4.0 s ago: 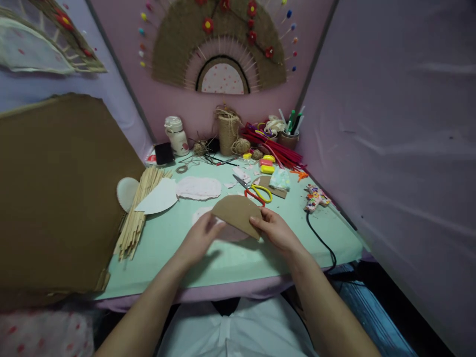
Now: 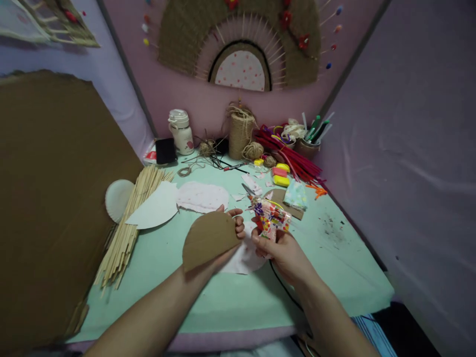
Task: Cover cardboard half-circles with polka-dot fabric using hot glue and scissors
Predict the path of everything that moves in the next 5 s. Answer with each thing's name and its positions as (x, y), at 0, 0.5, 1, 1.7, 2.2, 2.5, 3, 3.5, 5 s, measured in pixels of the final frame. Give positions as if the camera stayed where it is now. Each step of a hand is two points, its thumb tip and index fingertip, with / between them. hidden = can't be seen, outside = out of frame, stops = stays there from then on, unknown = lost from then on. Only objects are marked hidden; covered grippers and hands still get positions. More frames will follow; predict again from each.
brown cardboard half-circle: (210, 237) (206, 249) (209, 272) (207, 278) (212, 267) (221, 255) (237, 232) (233, 221) (231, 214)
floral-patterned hot glue gun: (269, 213) (251, 197) (256, 194) (257, 198) (256, 202) (248, 208) (270, 194) (274, 192) (254, 229)
left hand: (223, 209)/(237, 213) (230, 213)/(235, 219) (258, 237)/(262, 241) (260, 243)/(260, 249) (243, 223)/(245, 221) unknown
right hand: (252, 236)/(251, 228) (243, 216)/(249, 225) (253, 203)/(247, 215) (250, 210)/(245, 225) (241, 225)/(245, 225) (235, 236)/(235, 234) (258, 216)/(262, 219) (262, 205)/(262, 212) (247, 243)/(240, 238)

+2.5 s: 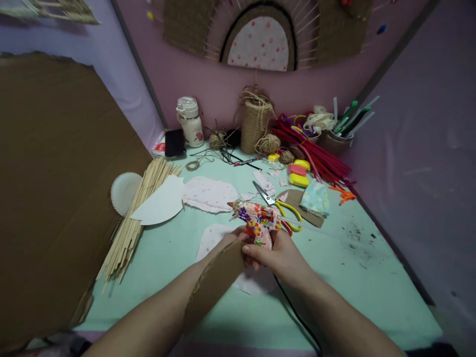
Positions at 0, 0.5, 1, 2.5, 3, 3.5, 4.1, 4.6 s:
brown cardboard half-circle: (223, 263) (242, 243) (238, 229) (237, 218) (237, 224) (237, 232) (233, 226) (233, 221)
floral-patterned hot glue gun: (257, 217) (285, 201) (291, 199) (266, 240) (270, 236) (277, 230) (281, 223) (282, 219)
right hand: (240, 246)/(241, 241) (269, 225)/(273, 227) (275, 211)/(275, 218) (254, 255)/(247, 245) (257, 250)/(257, 259) (265, 242)/(279, 266) (269, 231)/(283, 260) (270, 228)/(269, 244)

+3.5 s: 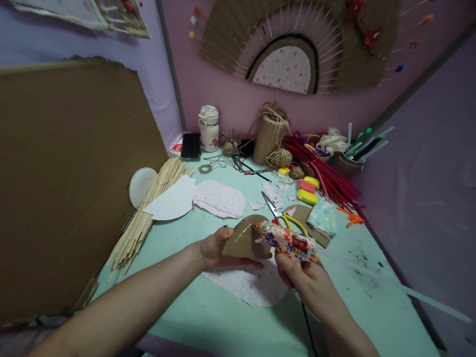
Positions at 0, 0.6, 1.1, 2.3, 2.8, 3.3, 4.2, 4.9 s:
brown cardboard half-circle: (248, 238) (245, 232) (245, 227) (244, 227) (241, 223) (238, 218) (235, 215) (234, 214)
floral-patterned hot glue gun: (287, 242) (292, 235) (292, 232) hidden hidden hidden (286, 234) (281, 236)
left hand: (234, 231)/(266, 228) (226, 224)/(264, 222) (224, 218)/(261, 217) (221, 214)/(260, 221) (218, 212)/(258, 216) (214, 210)/(253, 211) (210, 206)/(249, 205) (214, 212)/(247, 202)
right hand: (275, 252)/(286, 278) (280, 241)/(290, 273) (280, 239)/(276, 256) unknown

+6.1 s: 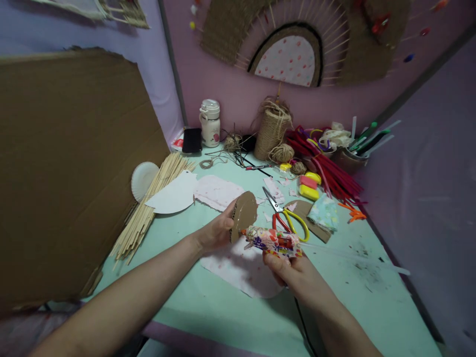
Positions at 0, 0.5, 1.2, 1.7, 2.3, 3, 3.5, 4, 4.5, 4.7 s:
brown cardboard half-circle: (243, 214) (241, 213) (240, 214) (243, 221) (244, 223) (239, 231) (250, 248) (249, 250) (251, 247) (255, 253)
floral-patterned hot glue gun: (274, 242) (278, 235) (281, 229) (287, 232) (285, 229) (323, 215) (378, 234) (357, 264) (354, 268) (354, 268)
left hand: (234, 223)/(251, 195) (229, 219)/(251, 196) (228, 219)/(251, 197) (234, 227)/(256, 202) (233, 230)/(256, 203) (253, 255)/(235, 202) (264, 265)/(244, 222) (262, 271)/(241, 224) (264, 267)/(241, 219) (262, 274)/(241, 219)
right hand: (262, 253)/(275, 271) (264, 245)/(281, 269) (267, 236)/(283, 264) (274, 242)/(268, 248) (269, 238)/(282, 263) (307, 218)/(302, 240) (371, 245)/(363, 248) (364, 271)/(367, 291) (259, 286)/(267, 253) (268, 280)/(278, 249)

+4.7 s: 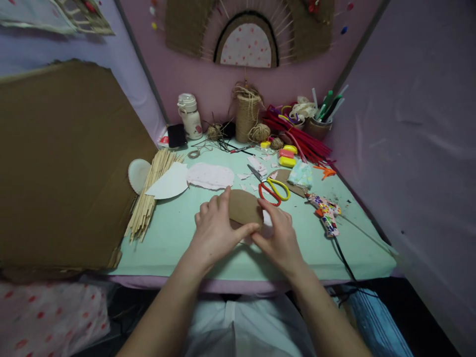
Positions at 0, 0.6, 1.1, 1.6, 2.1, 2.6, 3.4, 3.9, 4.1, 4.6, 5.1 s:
brown cardboard half-circle: (242, 208) (236, 216) (237, 215) (236, 216) (236, 216) (236, 216) (237, 214) (238, 214) (237, 214) (237, 219) (237, 219)
left hand: (250, 222)/(228, 187) (218, 225)/(214, 199) (217, 224)/(214, 201) (216, 224)/(213, 201) (216, 224)/(213, 201) (216, 225)/(212, 200) (225, 220)/(237, 209) (230, 224)/(242, 209) (228, 223)/(241, 209) (223, 210)/(229, 202) (213, 201)/(214, 194)
right hand: (255, 226)/(259, 200) (256, 230)/(256, 208) (255, 231)/(254, 208) (254, 232)/(254, 208) (253, 233)/(254, 209) (254, 233)/(254, 209) (250, 225)/(241, 215) (249, 227)/(237, 211) (249, 226)/(237, 211) (260, 214)/(252, 207) (263, 207)/(258, 203)

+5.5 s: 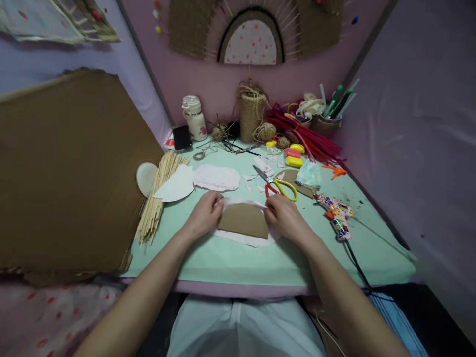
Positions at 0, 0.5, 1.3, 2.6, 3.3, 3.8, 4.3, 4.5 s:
brown cardboard half-circle: (243, 220) (238, 178) (225, 180) (231, 188) (205, 174) (192, 168) stops
white polka-dot fabric piece: (243, 232) (235, 185) (229, 185) (232, 197) (210, 182) (195, 180) stops
scissors with red and yellow handles: (274, 184) (274, 184) (274, 184) (274, 184) (274, 184) (272, 183) (272, 172) (264, 173)
left hand: (221, 203)/(221, 206) (195, 161)/(220, 166) (222, 182)/(220, 170) (238, 192)/(232, 178) (204, 178)/(199, 163) (189, 173)/(184, 157) stops
right hand: (266, 208)/(266, 211) (264, 172)/(266, 173) (258, 174)/(261, 170) (247, 181)/(244, 187) (275, 179)/(278, 175) (280, 193)/(284, 195) (273, 181)/(273, 182) (270, 185)/(271, 183)

